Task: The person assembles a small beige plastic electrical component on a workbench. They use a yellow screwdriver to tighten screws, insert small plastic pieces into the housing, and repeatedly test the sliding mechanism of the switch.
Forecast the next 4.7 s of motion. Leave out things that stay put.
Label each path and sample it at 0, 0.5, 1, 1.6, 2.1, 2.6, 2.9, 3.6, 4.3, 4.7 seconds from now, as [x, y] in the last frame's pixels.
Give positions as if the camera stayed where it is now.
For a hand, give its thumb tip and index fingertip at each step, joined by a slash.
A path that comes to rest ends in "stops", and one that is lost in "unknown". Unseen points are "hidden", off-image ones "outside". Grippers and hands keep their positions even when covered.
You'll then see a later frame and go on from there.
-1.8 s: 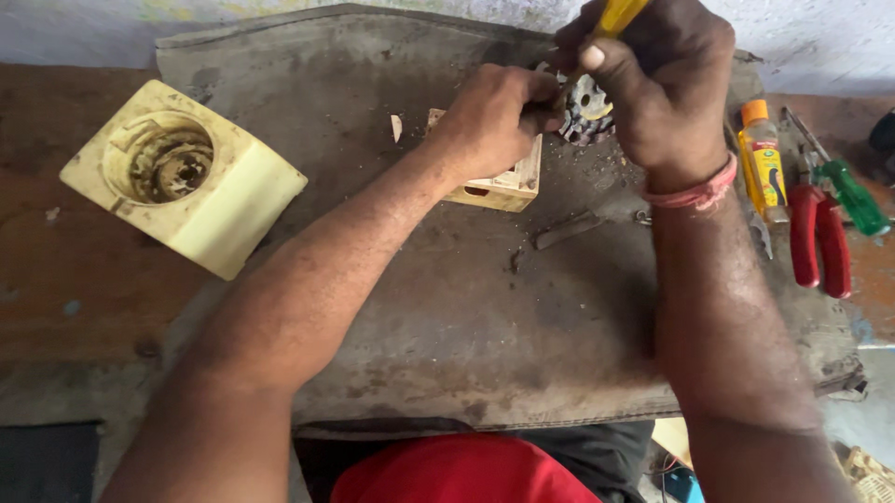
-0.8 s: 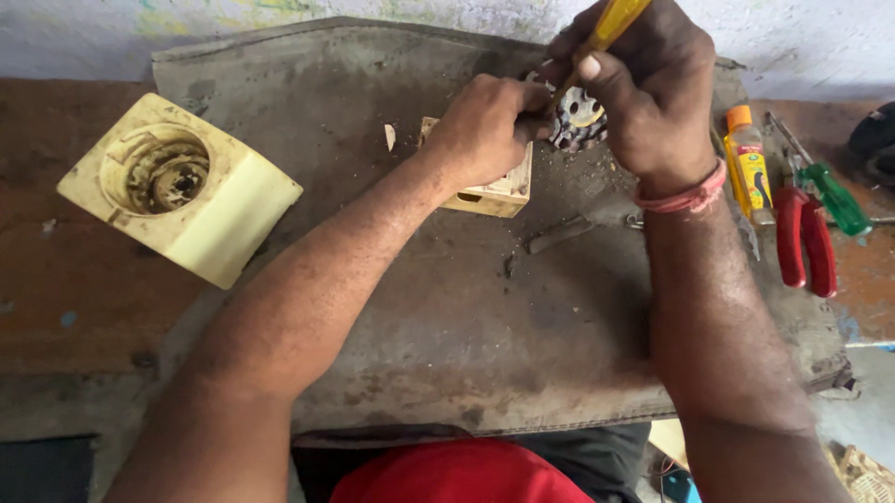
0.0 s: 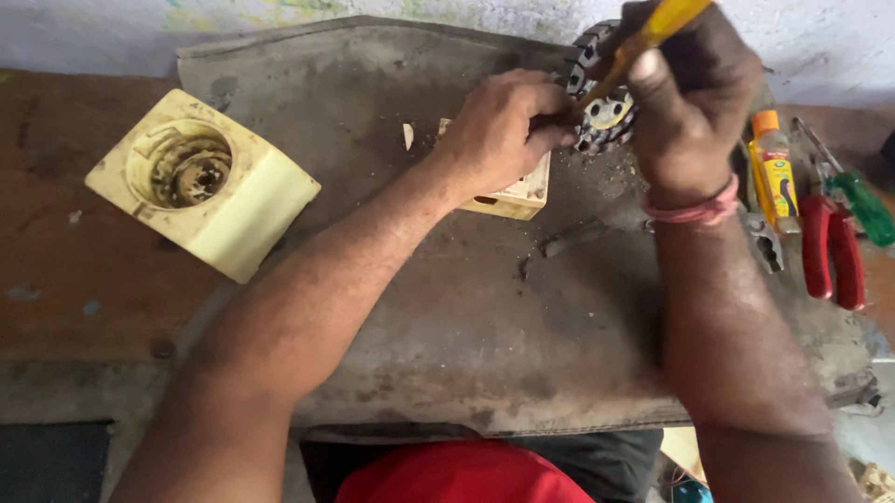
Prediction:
yellow screwdriver: [646, 38] [618, 64] [616, 74] [628, 90] [639, 86] [636, 95] [642, 78] [631, 93] [623, 86] [619, 91]
left hand: [572, 141]/[570, 116] [554, 187]/[552, 165] [553, 193]/[543, 178] [546, 201]/[556, 188] [549, 198]/[553, 189] [556, 195]/[560, 181] [557, 194]/[558, 178] [550, 193]/[552, 181] [547, 199]/[554, 187] [550, 198]/[556, 187]
right hand: [633, 55]/[627, 40] [606, 89]/[600, 56] [596, 105]/[594, 82] [604, 164]/[602, 78] [631, 139]/[613, 79] [620, 144]/[604, 87] [598, 135]/[611, 52] [620, 127]/[609, 49] [605, 135]/[602, 49] [587, 138]/[599, 74]

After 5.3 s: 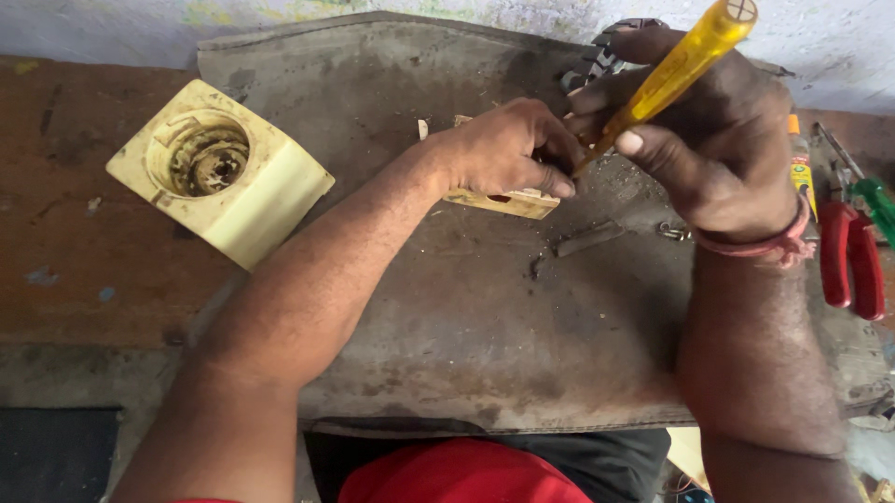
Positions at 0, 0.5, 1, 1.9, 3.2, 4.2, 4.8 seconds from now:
yellow screwdriver: [654, 94] [648, 89] [644, 78] [650, 91] [648, 73] [642, 80] [633, 75]
right hand: [625, 127]/[628, 45] [583, 136]/[614, 88] [592, 134]/[623, 62] [637, 132]/[631, 55] [623, 104]/[637, 51] [604, 116]/[611, 89] [588, 104]/[610, 65]

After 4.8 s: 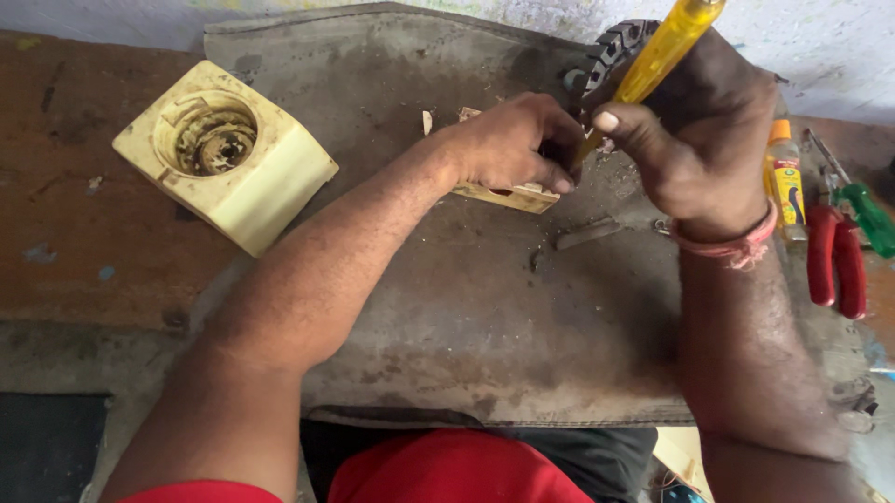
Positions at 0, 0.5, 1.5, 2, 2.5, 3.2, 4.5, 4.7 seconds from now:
yellow screwdriver: [639, 81] [645, 66] [766, 114] stops
small beige switch box: [509, 170] [508, 174] [473, 77] [429, 80] [429, 76] stops
left hand: [569, 190]/[569, 179] [572, 191]/[576, 173] [469, 124]/[465, 17] [465, 34]/outside unknown
right hand: [594, 107]/[617, 70] [617, 81]/[652, 66] [767, 81]/[790, 69] [684, 171]/[723, 164] [707, 174]/[707, 166] [712, 183]/[715, 166] [651, 206]/[664, 186] [645, 202]/[655, 165]

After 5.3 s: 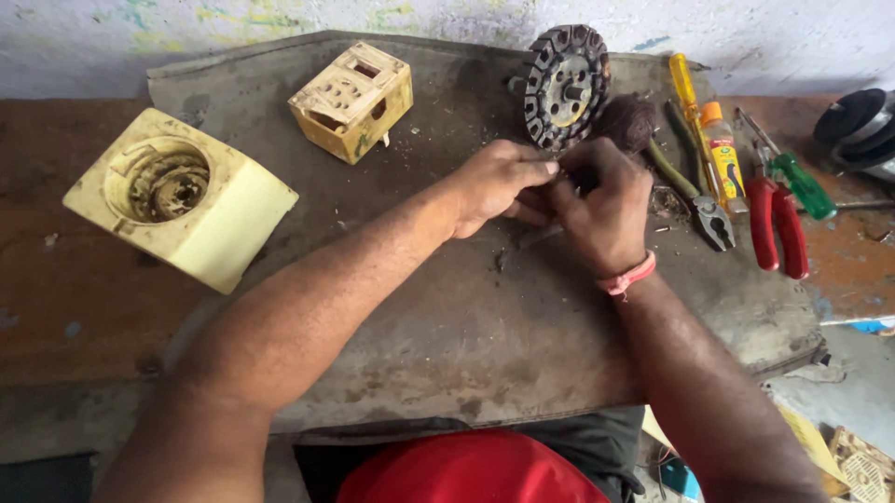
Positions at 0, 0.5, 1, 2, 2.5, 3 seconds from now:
left hand: [554, 166]/[569, 174] [544, 180]/[555, 174] [544, 174]/[541, 177] [545, 188]/[546, 188] [553, 180]/[549, 198] [550, 142]/[563, 181]
right hand: [564, 176]/[569, 162] [549, 192]/[556, 167] [676, 181]/[672, 166] [639, 233]/[612, 220] [622, 223]/[614, 198] [551, 209]/[551, 192]

